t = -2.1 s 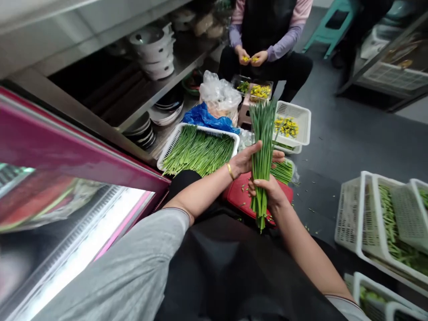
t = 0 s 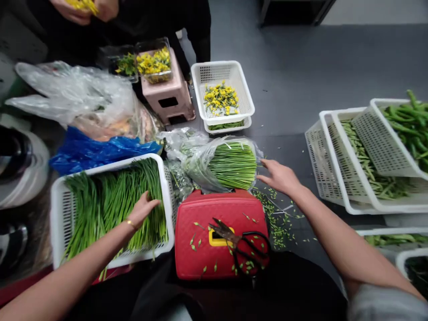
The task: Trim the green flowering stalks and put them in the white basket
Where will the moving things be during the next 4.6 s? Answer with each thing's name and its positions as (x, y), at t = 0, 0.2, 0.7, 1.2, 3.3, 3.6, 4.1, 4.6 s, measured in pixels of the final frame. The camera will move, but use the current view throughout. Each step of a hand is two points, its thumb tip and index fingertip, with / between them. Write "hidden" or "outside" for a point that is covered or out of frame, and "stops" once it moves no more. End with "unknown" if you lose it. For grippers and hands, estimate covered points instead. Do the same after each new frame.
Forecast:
left hand: (157, 199)/(148, 191) (169, 209)/(167, 184) (214, 178)/(219, 171) (205, 186)/(202, 184) unknown
right hand: (257, 176)/(257, 161) (242, 182)/(236, 161) (264, 161)/(267, 165) (246, 188)/(243, 169) (240, 163)/(238, 162) (239, 165)/(238, 164) (239, 161)/(239, 163) (237, 157)/(238, 159)

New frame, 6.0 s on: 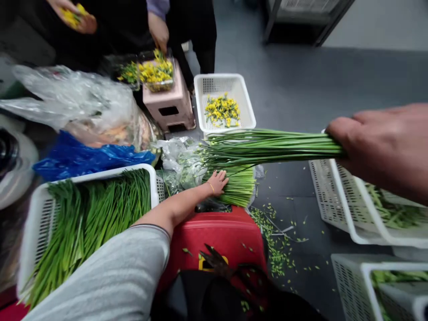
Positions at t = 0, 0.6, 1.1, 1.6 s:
bunch of green stalks with flower buds: (281, 146) hidden outside outside

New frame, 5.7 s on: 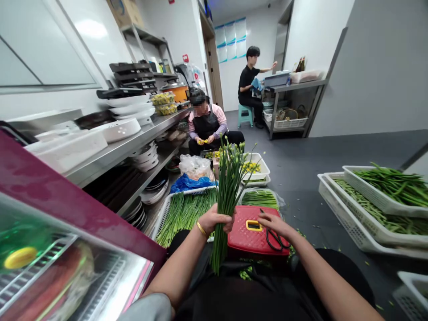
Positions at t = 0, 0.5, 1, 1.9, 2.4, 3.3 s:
bunch of green stalks with flower buds: (225, 203) (240, 194) (239, 199) (232, 208) (232, 217) (223, 216)
left hand: (231, 223)/(235, 217) (249, 209)/(246, 200) (247, 217)/(245, 210) (236, 231)/(238, 226) (231, 240)/(242, 230) (225, 242)/(224, 240)
right hand: (257, 222)/(256, 221) (227, 198)/(231, 195) (226, 205)/(233, 203) (271, 194)/(268, 192) (271, 202)/(263, 203) outside/(411, 178)

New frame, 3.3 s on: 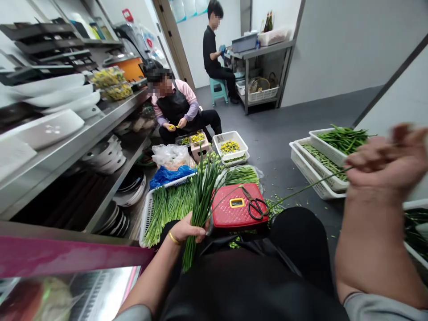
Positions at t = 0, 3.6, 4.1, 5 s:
bunch of green stalks with flower buds: (200, 207) (190, 197) (182, 191) (199, 200)
small bunch of long budded green stalks: (314, 185) (258, 179) (239, 183) (228, 183)
left hand: (204, 233)/(205, 230) (200, 206)/(200, 202) (192, 198)/(191, 195) (209, 211)/(210, 209)
right hand: (388, 123)/(366, 140) (262, 131)/(270, 146) (249, 142)/(253, 159) (210, 160)/(221, 167)

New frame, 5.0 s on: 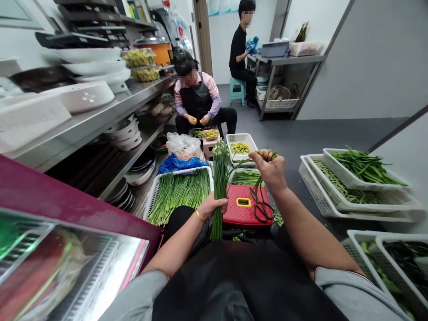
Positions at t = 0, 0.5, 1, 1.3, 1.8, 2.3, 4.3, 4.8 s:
bunch of green stalks with flower buds: (219, 189) (223, 196) (209, 189) (212, 189) (220, 189) (223, 194) (219, 189) (222, 193)
small bunch of long budded green stalks: (259, 177) (278, 153) (346, 154) (259, 187) (260, 195) (290, 183) hidden (280, 159)
left hand: (229, 200)/(226, 200) (229, 217)/(224, 214) (216, 201)/(215, 198) (220, 206)/(219, 201) (230, 206)/(233, 199) (235, 209)/(230, 206) (225, 201)/(222, 199) (228, 207)/(225, 203)
right hand: (247, 152)/(253, 161) (279, 126)/(277, 135) (366, 108)/(348, 130) (249, 165)/(248, 166) (242, 180)/(240, 181) (283, 157)/(275, 159) unknown

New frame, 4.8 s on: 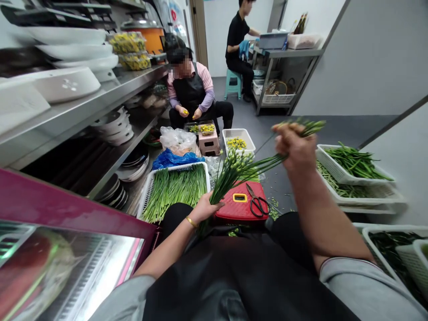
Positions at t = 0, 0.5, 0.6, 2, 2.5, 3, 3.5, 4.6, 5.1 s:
bunch of green stalks with flower buds: (219, 191) (210, 187) (210, 189) (210, 188) (214, 191) (201, 180) (205, 178) (218, 182) (211, 185)
small bunch of long budded green stalks: (281, 156) (329, 153) (346, 152) hidden (266, 162) (316, 153) (247, 177) (265, 151) (324, 130)
left hand: (226, 204)/(223, 201) (221, 199)/(218, 196) (222, 201)/(219, 197) (219, 200)/(217, 199) (223, 204)/(219, 203) (211, 190)/(210, 191) (218, 184)/(214, 188) (227, 195)/(221, 194) (219, 199)/(216, 197)

